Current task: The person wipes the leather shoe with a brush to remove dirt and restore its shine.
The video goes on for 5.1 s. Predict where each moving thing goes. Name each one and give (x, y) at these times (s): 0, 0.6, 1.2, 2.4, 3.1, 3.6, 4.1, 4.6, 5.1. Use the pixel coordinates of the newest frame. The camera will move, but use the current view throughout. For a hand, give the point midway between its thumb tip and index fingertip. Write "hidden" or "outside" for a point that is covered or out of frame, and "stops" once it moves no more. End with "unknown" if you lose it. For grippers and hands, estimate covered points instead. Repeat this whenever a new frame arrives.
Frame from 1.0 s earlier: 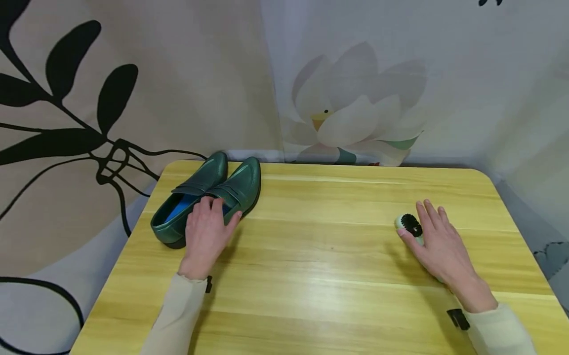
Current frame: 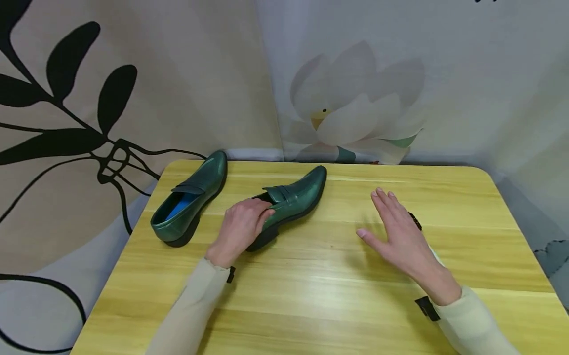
green leather loafer: (284, 206) (330, 217) (329, 218) (329, 216) (330, 217) (330, 216) (348, 211) (347, 211) (358, 208)
white shoe brush with black bristles: (426, 242) (426, 242) (426, 242) (426, 242) (426, 242) (429, 240) (428, 219) (381, 212) (354, 220)
left hand: (268, 210) (307, 212) (302, 209) (300, 203) (301, 204) (300, 204) (319, 201) (324, 197) (316, 201)
right hand: (359, 212) (340, 216) (336, 218) (387, 212) (416, 243) (421, 243) (414, 221) (369, 210) (344, 220)

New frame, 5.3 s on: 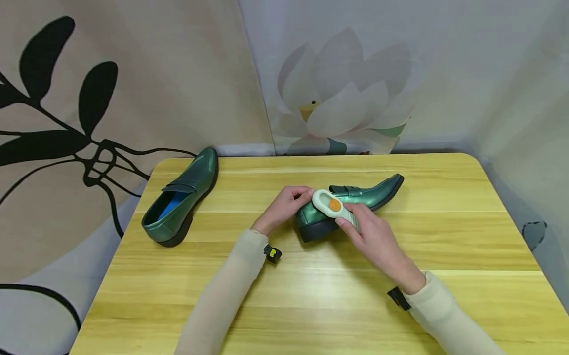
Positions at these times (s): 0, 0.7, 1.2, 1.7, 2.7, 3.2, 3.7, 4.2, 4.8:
green leather loafer: (349, 198) (339, 208) (345, 201) (342, 205) (344, 205) (353, 200) (346, 205) (348, 205) (338, 212)
white shoe brush with black bristles: (342, 212) (358, 206) (333, 221) (371, 206) (376, 203) (357, 214) (380, 207) (403, 200) (394, 206)
right hand: (334, 213) (351, 210) (327, 221) (364, 208) (369, 205) (349, 214) (373, 211) (393, 202) (386, 207)

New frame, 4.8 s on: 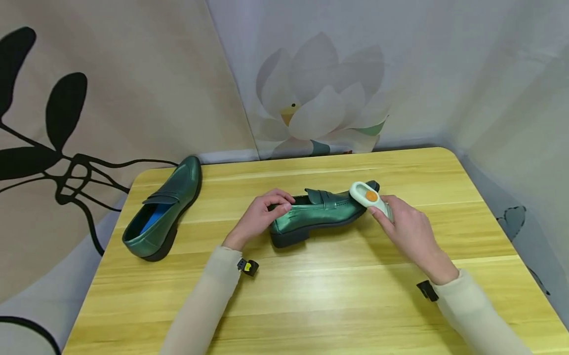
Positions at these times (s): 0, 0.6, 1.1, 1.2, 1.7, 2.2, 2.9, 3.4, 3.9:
white shoe brush with black bristles: (378, 203) (391, 188) (373, 212) (380, 205) (389, 191) (384, 202) (361, 217) (354, 220) (327, 231)
right hand: (370, 205) (384, 188) (366, 212) (372, 205) (382, 191) (375, 203) (355, 216) (346, 220) (318, 231)

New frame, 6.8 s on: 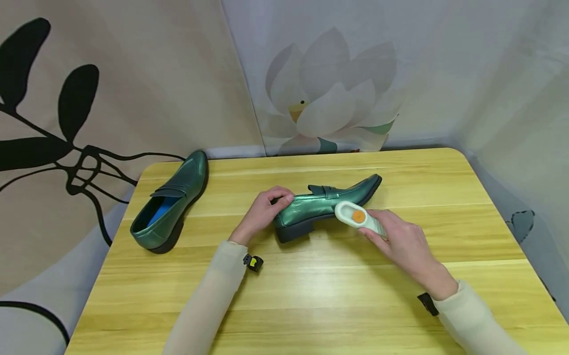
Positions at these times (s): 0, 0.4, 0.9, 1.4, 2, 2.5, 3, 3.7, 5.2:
white shoe brush with black bristles: (366, 221) (398, 201) (399, 198) (401, 194) (404, 187) (405, 185) (398, 186) (394, 187) (407, 192)
right hand: (359, 223) (388, 204) (390, 200) (394, 196) (397, 188) (400, 185) (391, 188) (386, 189) (402, 193)

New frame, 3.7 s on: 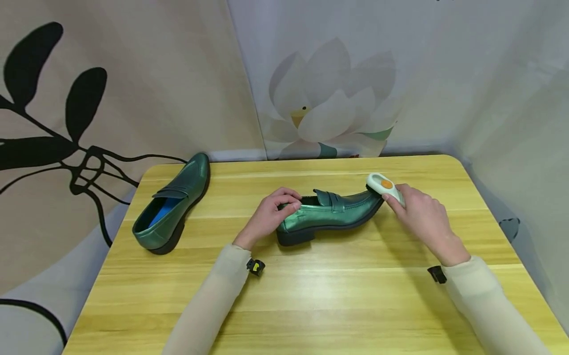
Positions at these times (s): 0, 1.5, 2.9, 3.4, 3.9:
white shoe brush with black bristles: (393, 191) (406, 196) (377, 217) (333, 228) (339, 225)
right hand: (385, 193) (400, 197) (368, 219) (328, 227) (331, 226)

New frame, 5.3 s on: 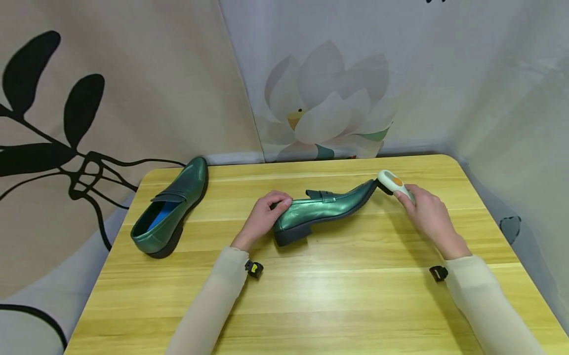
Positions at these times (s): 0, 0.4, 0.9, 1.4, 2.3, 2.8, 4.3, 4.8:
white shoe brush with black bristles: (401, 188) (398, 188) (397, 187) (394, 191) (370, 198) (379, 194) (325, 217) (343, 216)
right hand: (394, 189) (391, 189) (391, 189) (387, 192) (364, 200) (372, 197) (317, 218) (333, 216)

